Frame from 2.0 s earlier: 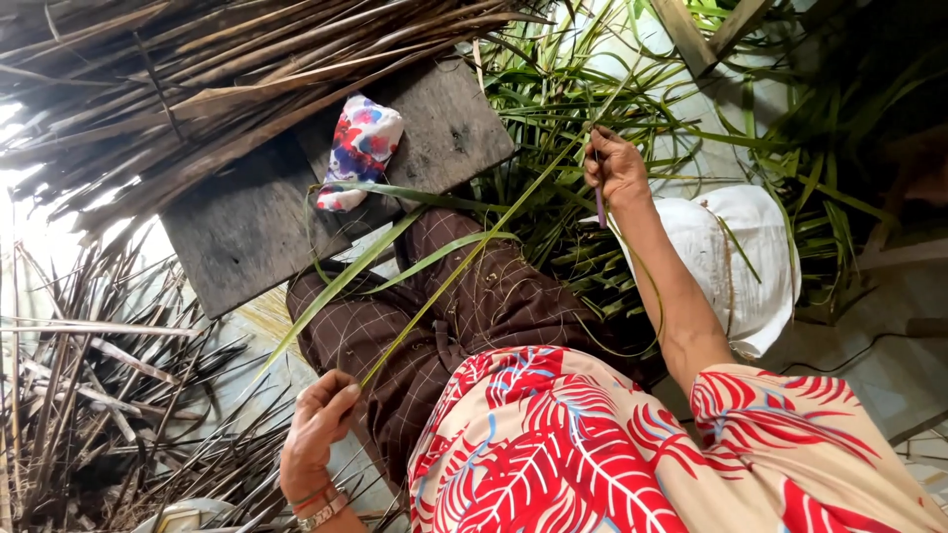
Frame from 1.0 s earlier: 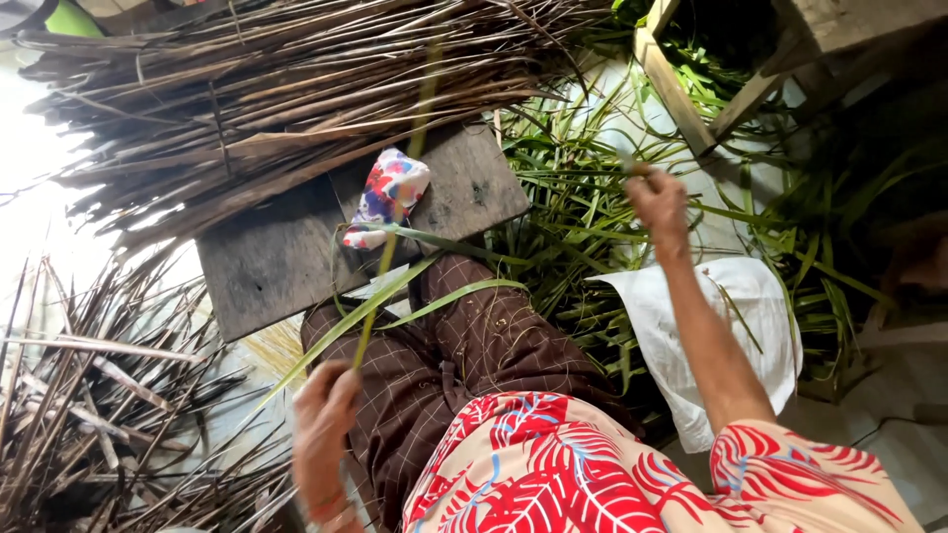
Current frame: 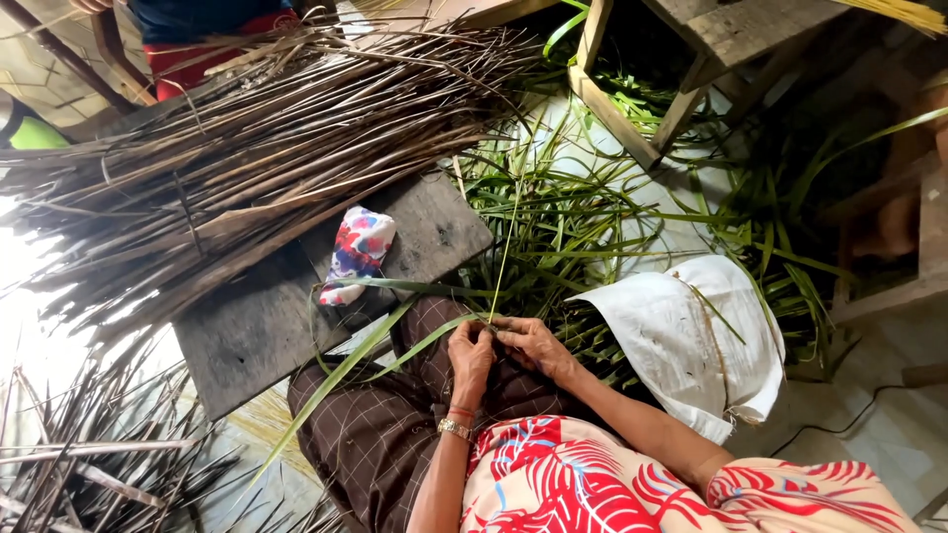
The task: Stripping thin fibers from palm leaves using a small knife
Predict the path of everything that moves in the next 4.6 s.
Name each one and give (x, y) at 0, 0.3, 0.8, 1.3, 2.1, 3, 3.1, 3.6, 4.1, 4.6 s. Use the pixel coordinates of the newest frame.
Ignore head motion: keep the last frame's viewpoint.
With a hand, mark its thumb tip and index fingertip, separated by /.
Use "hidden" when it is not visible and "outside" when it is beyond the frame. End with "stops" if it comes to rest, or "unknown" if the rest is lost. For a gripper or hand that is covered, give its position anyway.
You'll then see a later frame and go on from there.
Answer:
small knife with purple handle: (504, 330) (497, 324) (491, 312) (487, 315) (473, 308) (503, 303) (513, 299) (523, 281) (530, 276) (541, 272)
thin yellow-green palm leaf midrib: (508, 237) (506, 238) (502, 229) (490, 233) (476, 226) (481, 248) (490, 253) (498, 275) (500, 286) (491, 318)
left hand: (485, 331)/(488, 328) (487, 326)/(487, 325) (486, 324)/(486, 321) (480, 320)/(478, 317) (470, 315)/(469, 312) (474, 342)/(475, 342) (476, 349)/(476, 348) (460, 392)/(460, 390) (453, 389)/(454, 383) (452, 404)/(457, 406)
right hand: (500, 335)/(494, 324) (497, 328)/(492, 319) (497, 319)/(494, 310) (487, 318)/(483, 307) (473, 313)/(474, 301) (484, 278)/(485, 275) (492, 268)/(493, 264) (506, 246)/(509, 247) (518, 243)/(520, 243) (530, 233)/(531, 237)

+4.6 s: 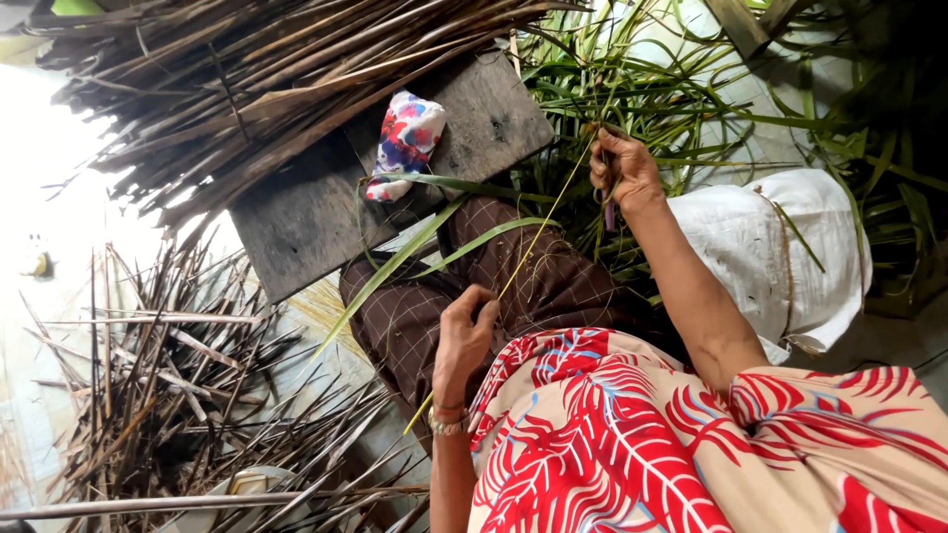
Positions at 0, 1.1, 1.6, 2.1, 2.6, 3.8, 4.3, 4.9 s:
small knife with purple handle: (607, 175) (682, 131) (533, 219) (556, 219) (561, 214) (565, 216) (612, 185) (532, 262)
thin yellow-green palm leaf midrib: (545, 222) (463, 160) (522, 192) (539, 184) (557, 186) (567, 179) (564, 205) (569, 183)
left hand: (496, 306)/(501, 308) (455, 268)/(459, 260) (514, 238)/(517, 234) (513, 252)/(520, 251) (523, 259)/(529, 260) (522, 275)/(524, 275) (505, 298)/(508, 297) (523, 268)/(528, 268)
right hand: (600, 127)/(600, 132) (658, 120)/(672, 114) (529, 212)/(519, 195) (539, 204)/(532, 192) (551, 208)/(548, 199) (556, 215)/(554, 207) (598, 154)/(596, 151) (528, 264)/(527, 252)

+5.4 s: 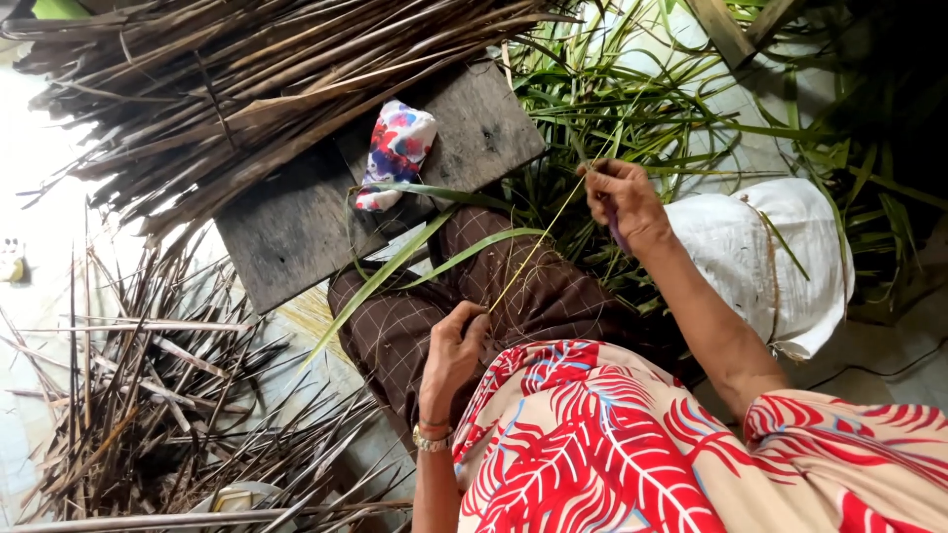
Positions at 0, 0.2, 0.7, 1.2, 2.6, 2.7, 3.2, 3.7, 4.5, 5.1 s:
small knife with purple handle: (603, 195) (591, 189) (597, 202) (621, 178) (506, 267) (501, 274) (532, 241) (526, 252) (529, 253) (623, 173)
thin yellow-green palm leaf midrib: (551, 225) (546, 232) (551, 240) (544, 240) (376, 255) (383, 259) (457, 275) (450, 336) (478, 300) (480, 294)
left hand: (487, 319)/(494, 322) (486, 326)/(492, 323) (495, 326)/(502, 326) (463, 342)/(473, 346) (412, 248)/(396, 251) (423, 248)/(408, 251) (506, 274)/(489, 249) (503, 271)/(506, 270) (514, 254)/(522, 251) (512, 258)/(514, 264)
right hand: (587, 175)/(589, 170) (579, 180)/(582, 177) (584, 188)/(588, 184) (609, 162)/(610, 161) (507, 279)/(500, 266) (503, 285)/(499, 272) (529, 241)/(528, 230) (526, 260)/(519, 244) (528, 262)/(522, 246) (611, 156)/(602, 154)

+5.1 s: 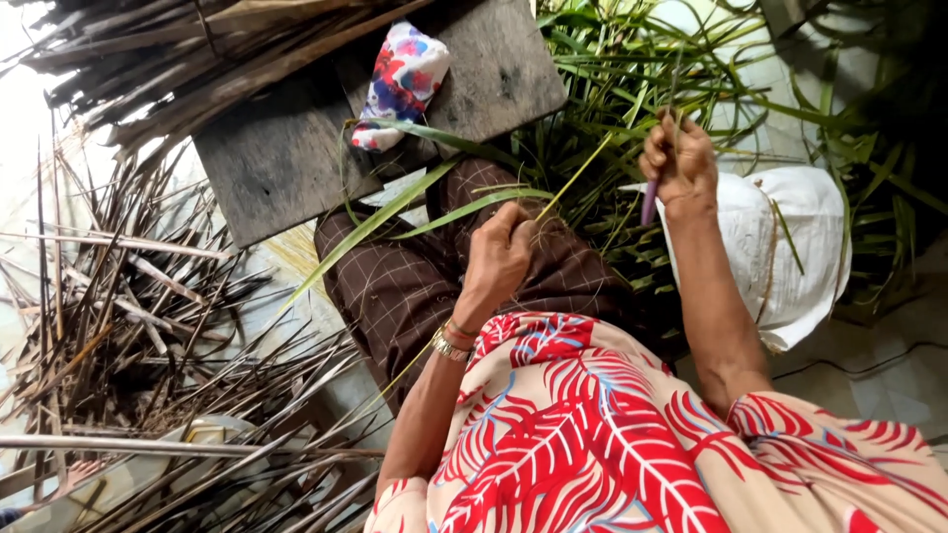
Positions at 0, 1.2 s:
small knife with purple handle: (664, 148) (611, 220)
left hand: (534, 226)/(536, 232) (535, 202)/(536, 207)
right hand: (654, 127)/(645, 124) (602, 185)/(596, 163)

